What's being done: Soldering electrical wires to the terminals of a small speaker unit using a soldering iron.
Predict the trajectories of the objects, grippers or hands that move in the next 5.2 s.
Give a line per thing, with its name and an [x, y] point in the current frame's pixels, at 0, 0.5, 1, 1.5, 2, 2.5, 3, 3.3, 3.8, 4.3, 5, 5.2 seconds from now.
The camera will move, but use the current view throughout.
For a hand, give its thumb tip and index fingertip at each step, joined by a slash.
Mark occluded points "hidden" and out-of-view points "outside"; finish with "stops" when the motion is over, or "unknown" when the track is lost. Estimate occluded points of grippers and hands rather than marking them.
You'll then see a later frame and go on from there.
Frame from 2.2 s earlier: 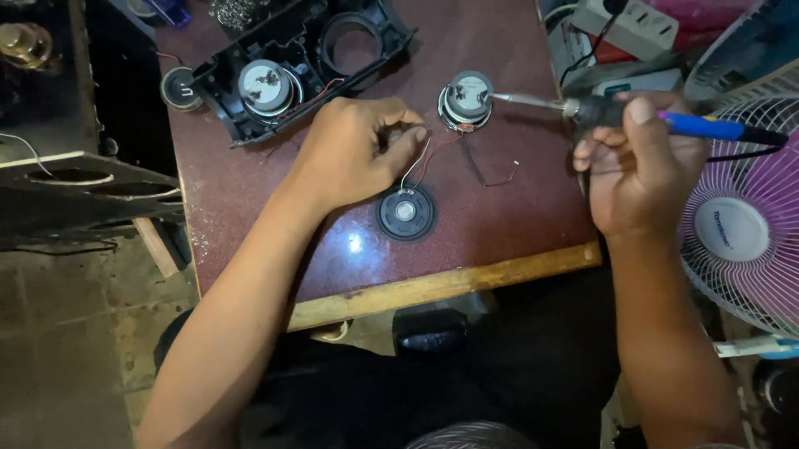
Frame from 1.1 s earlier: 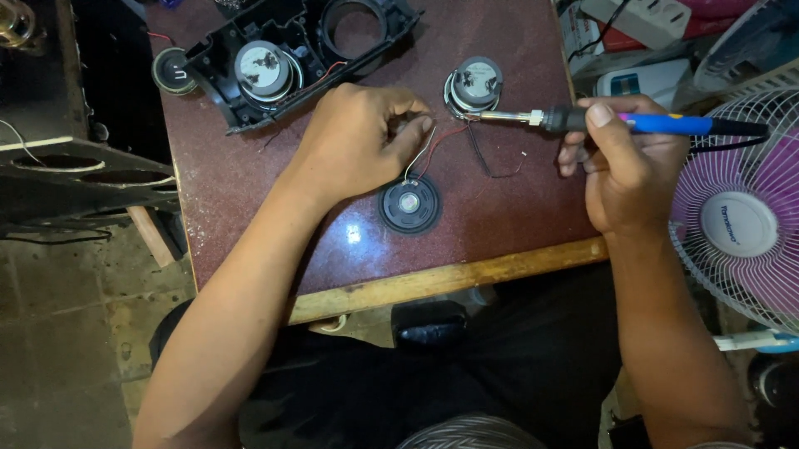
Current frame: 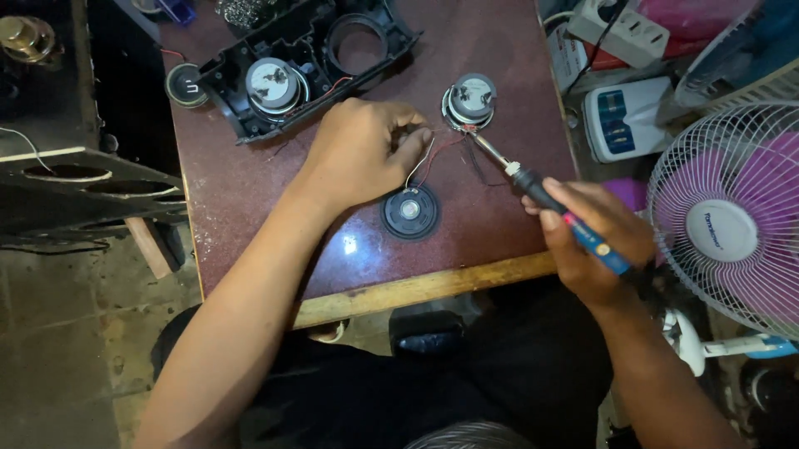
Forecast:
blue-handled soldering iron: [557, 210] [550, 220] stops
right hand: [542, 209]/[549, 187] [526, 215]/[532, 188] [526, 214]/[529, 188] [524, 213]/[528, 187] [524, 215]/[528, 189] [525, 213]/[527, 187] [524, 215]/[527, 189] [523, 215]/[526, 189] [526, 215]/[531, 189] stops

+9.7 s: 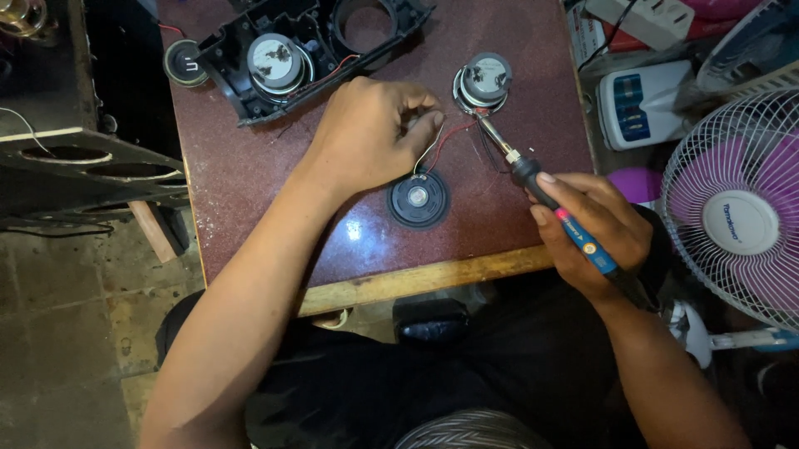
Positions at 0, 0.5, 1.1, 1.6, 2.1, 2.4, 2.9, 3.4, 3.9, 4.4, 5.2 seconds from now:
blue-handled soldering iron: [559, 211] [559, 210] [565, 211] [601, 193] [615, 183] [603, 182] [594, 186] [632, 170] [595, 183] [587, 188] [583, 195]
right hand: [535, 203]/[545, 177] [535, 203]/[544, 177] [543, 209]/[552, 181] [590, 192]/[590, 170] [609, 183]/[604, 152] [596, 183]/[592, 156] [582, 182]/[579, 157] [641, 172]/[625, 145] [578, 172]/[569, 149] [565, 174]/[562, 151] [566, 189]/[569, 167]

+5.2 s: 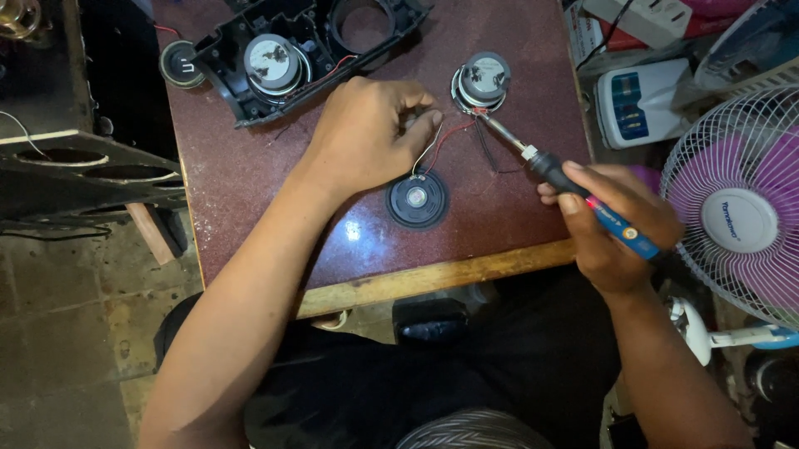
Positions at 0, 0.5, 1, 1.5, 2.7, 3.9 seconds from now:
blue-handled soldering iron: [582, 195] [572, 197] [570, 195] [572, 196] [569, 196] [627, 175]
left hand: [432, 116]/[439, 119] [433, 115]/[439, 118] [433, 117]/[437, 122] [434, 116]/[436, 121] [434, 116]/[436, 119] [406, 105]/[409, 104]
right hand: [565, 189]/[568, 166] [551, 189]/[556, 163] [548, 189]/[554, 163] [552, 188]/[556, 163] [547, 190]/[552, 164] [625, 176]/[614, 146]

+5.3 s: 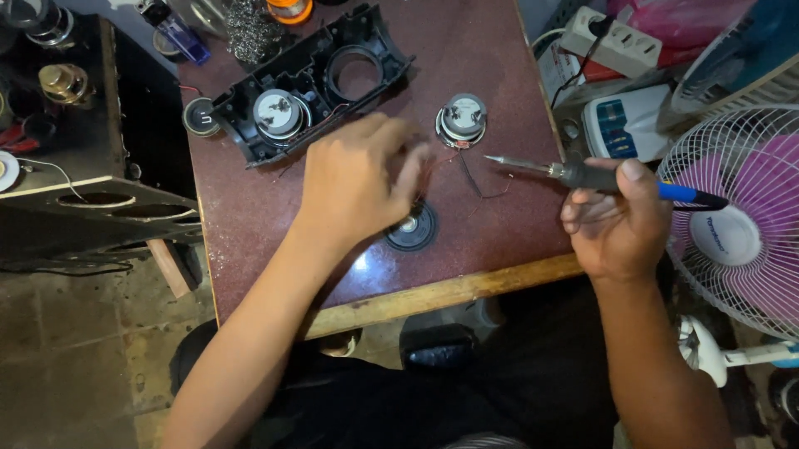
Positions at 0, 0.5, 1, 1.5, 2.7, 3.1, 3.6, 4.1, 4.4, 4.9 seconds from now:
blue-handled soldering iron: [607, 180] [606, 179] [605, 180] [603, 180] [597, 198] [584, 202] [573, 199] [565, 201] stops
thin white speaker wire: hidden [424, 168] [432, 160] [429, 155] [443, 150] stops
left hand: [425, 147]/[415, 144] [422, 181]/[409, 195] [405, 175]/[416, 182] [427, 159]/[428, 159] [434, 155]/[439, 147] stops
right hand: [625, 167]/[593, 166] [624, 167]/[592, 166] [621, 169]/[591, 167] [618, 169]/[590, 168] [587, 190]/[571, 170] [564, 195]/[557, 172] [551, 191]/[546, 167] [542, 191]/[538, 169] stops

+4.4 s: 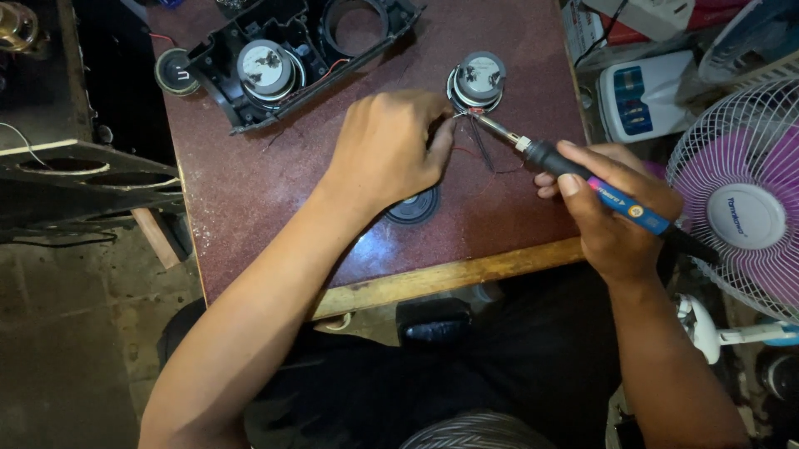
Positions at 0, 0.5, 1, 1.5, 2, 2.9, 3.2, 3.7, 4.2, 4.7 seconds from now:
blue-handled soldering iron: [589, 181] [590, 180] [595, 179] [598, 179] [600, 180] [618, 176] stops
thin white speaker wire: [457, 115] [457, 115] [456, 115] [457, 114] [457, 113] [423, 140] stops
left hand: [445, 123]/[440, 121] [445, 122]/[442, 118] [445, 122]/[440, 121] [445, 121]/[438, 122] [445, 122]/[446, 113] [412, 76]/[414, 72] [377, 116]/[393, 108] [374, 150]/[373, 133] [368, 141]/[378, 138] [364, 133]/[365, 129]
right hand: [565, 167]/[560, 142] [565, 167]/[560, 141] [573, 168]/[565, 142] [576, 170]/[570, 143] [577, 168]/[572, 141] [601, 165]/[588, 134] stops

